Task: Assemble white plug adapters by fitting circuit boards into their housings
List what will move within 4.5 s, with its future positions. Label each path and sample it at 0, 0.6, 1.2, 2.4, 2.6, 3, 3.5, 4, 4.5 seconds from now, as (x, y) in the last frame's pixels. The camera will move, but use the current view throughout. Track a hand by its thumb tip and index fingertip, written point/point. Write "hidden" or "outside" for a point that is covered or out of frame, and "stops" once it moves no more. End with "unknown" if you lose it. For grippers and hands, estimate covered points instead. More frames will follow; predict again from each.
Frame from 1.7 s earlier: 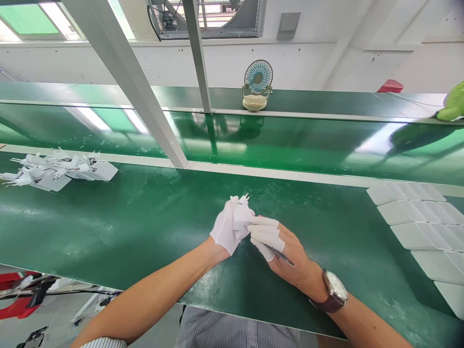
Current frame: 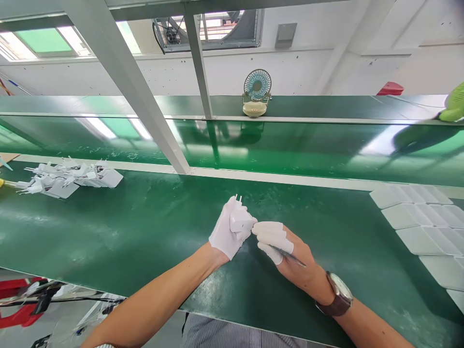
white plug adapter: (241, 218) (242, 219) (242, 220) (235, 210) (235, 212) (242, 206) (250, 218) (246, 223) (244, 230)
black tweezers: (286, 254) (281, 255) (279, 257) (284, 209) (280, 209) (275, 209) stops
left hand: (232, 197)/(245, 209) (235, 197)/(248, 212) (237, 200)/(248, 215) (226, 194)/(240, 201) (226, 195)/(241, 202) (257, 217)/(252, 200) (259, 221)/(255, 211) (243, 219)/(247, 203) (243, 203)/(247, 201)
right hand: (267, 246)/(258, 240) (264, 250)/(256, 241) (262, 250)/(254, 241) (281, 214)/(276, 201) (278, 211)/(273, 197) (266, 224)/(269, 202) (265, 230)/(261, 223) (262, 235)/(249, 225) (252, 248)/(240, 239)

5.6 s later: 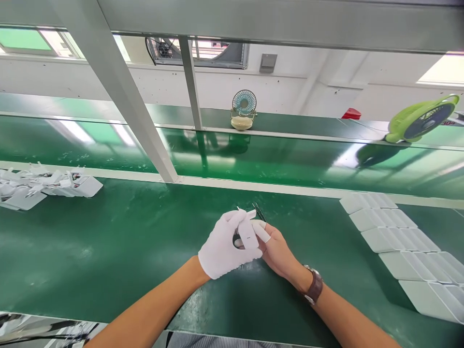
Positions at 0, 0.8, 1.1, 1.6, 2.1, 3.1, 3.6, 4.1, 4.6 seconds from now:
white plug adapter: (246, 230) (247, 235) (247, 236) (245, 233) (247, 237) (227, 216) stops
black tweezers: (260, 215) (260, 215) (260, 215) (260, 215) (260, 215) (264, 216) (260, 216) (252, 236) (132, 205)
left hand: (253, 252)/(249, 214) (257, 257)/(250, 219) (257, 258)/(252, 219) (253, 252)/(243, 215) (257, 256)/(252, 225) (233, 218)/(230, 208) (236, 228)/(233, 201) (242, 243)/(244, 240) (126, 216)/(132, 207)
right hand: (254, 223)/(245, 225) (250, 226)/(240, 227) (251, 227)/(240, 226) (251, 227)/(239, 230) (250, 229)/(238, 230) (262, 220)/(261, 205) (265, 218)/(262, 204) (253, 247)/(248, 227) (250, 242)/(245, 228)

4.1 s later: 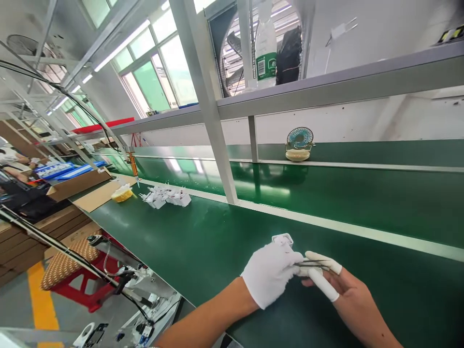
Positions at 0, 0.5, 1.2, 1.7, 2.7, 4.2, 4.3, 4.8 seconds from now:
white plug adapter: (283, 241) (283, 241) (283, 241) (283, 241) (299, 253) (295, 264) stops
black tweezers: (310, 263) (209, 214) stops
left hand: (299, 266)/(302, 266) (205, 221)/(209, 215) (207, 218)/(208, 214) (242, 235)/(241, 220) (288, 240)/(291, 277) (284, 241)/(302, 277) (284, 241)/(299, 279) (284, 240)/(304, 276)
right hand: (311, 273)/(306, 255) (308, 268)/(303, 256) (307, 269)/(302, 255) (311, 262)/(304, 251) (307, 267)/(306, 247) (305, 282)/(308, 266) stops

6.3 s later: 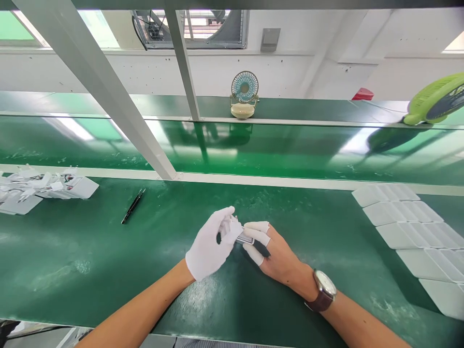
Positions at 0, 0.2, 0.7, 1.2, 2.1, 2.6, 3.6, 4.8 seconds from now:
white plug adapter: (237, 233) (237, 238) (236, 236) (237, 236) (234, 235) (234, 235) (249, 228) (249, 234)
left hand: (234, 230)/(233, 210) (235, 232)/(238, 217) (235, 232)/(234, 224) (235, 232)/(235, 225) (236, 232)/(232, 223) (235, 235)/(234, 224) (244, 235)/(239, 215) (237, 232)/(247, 220)
right hand: (249, 245)/(240, 233) (248, 247)/(237, 233) (247, 248)/(238, 233) (250, 249)/(238, 239) (249, 248)/(236, 233) (249, 249)/(237, 233) (261, 228)/(245, 217) (256, 230)/(243, 218)

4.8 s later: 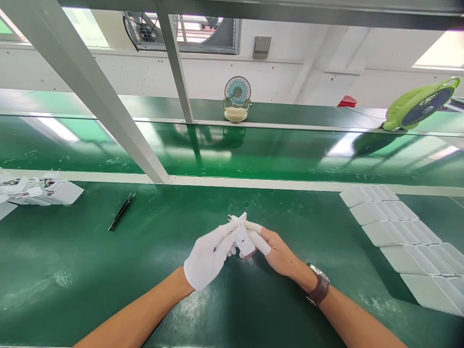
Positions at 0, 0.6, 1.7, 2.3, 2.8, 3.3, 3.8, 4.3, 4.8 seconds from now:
left hand: (230, 236)/(241, 223) (230, 239)/(240, 226) (232, 241)/(239, 228) (226, 237)/(238, 228) (228, 240)/(239, 229) (229, 241)/(239, 229) (234, 244)/(239, 230) (235, 249)/(240, 229) (233, 243)/(240, 229)

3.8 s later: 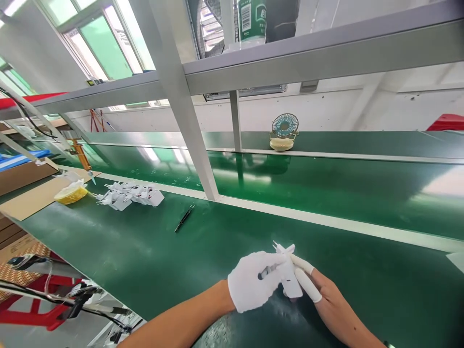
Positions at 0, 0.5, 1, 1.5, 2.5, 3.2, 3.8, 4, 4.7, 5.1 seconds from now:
white plug adapter: (289, 275) (288, 272) (288, 271) (287, 271) (289, 272) (288, 271) (288, 270) (288, 266) (279, 265) (276, 267)
left hand: (279, 274)/(285, 260) (279, 280)/(285, 259) (277, 272)/(286, 259) (275, 268)/(282, 259) (278, 290)/(282, 258) (280, 276)/(284, 257) (273, 261)/(282, 257) (274, 264)/(282, 254) (282, 279)/(279, 268) (278, 277)/(281, 274)
right hand: (297, 272)/(284, 253) (299, 269)/(284, 251) (298, 269)/(283, 251) (295, 270)/(282, 251) (299, 265)/(283, 252) (298, 267)/(284, 252) (298, 266)/(283, 252) (297, 270)/(287, 249) (291, 285)/(282, 265) (293, 286)/(278, 269)

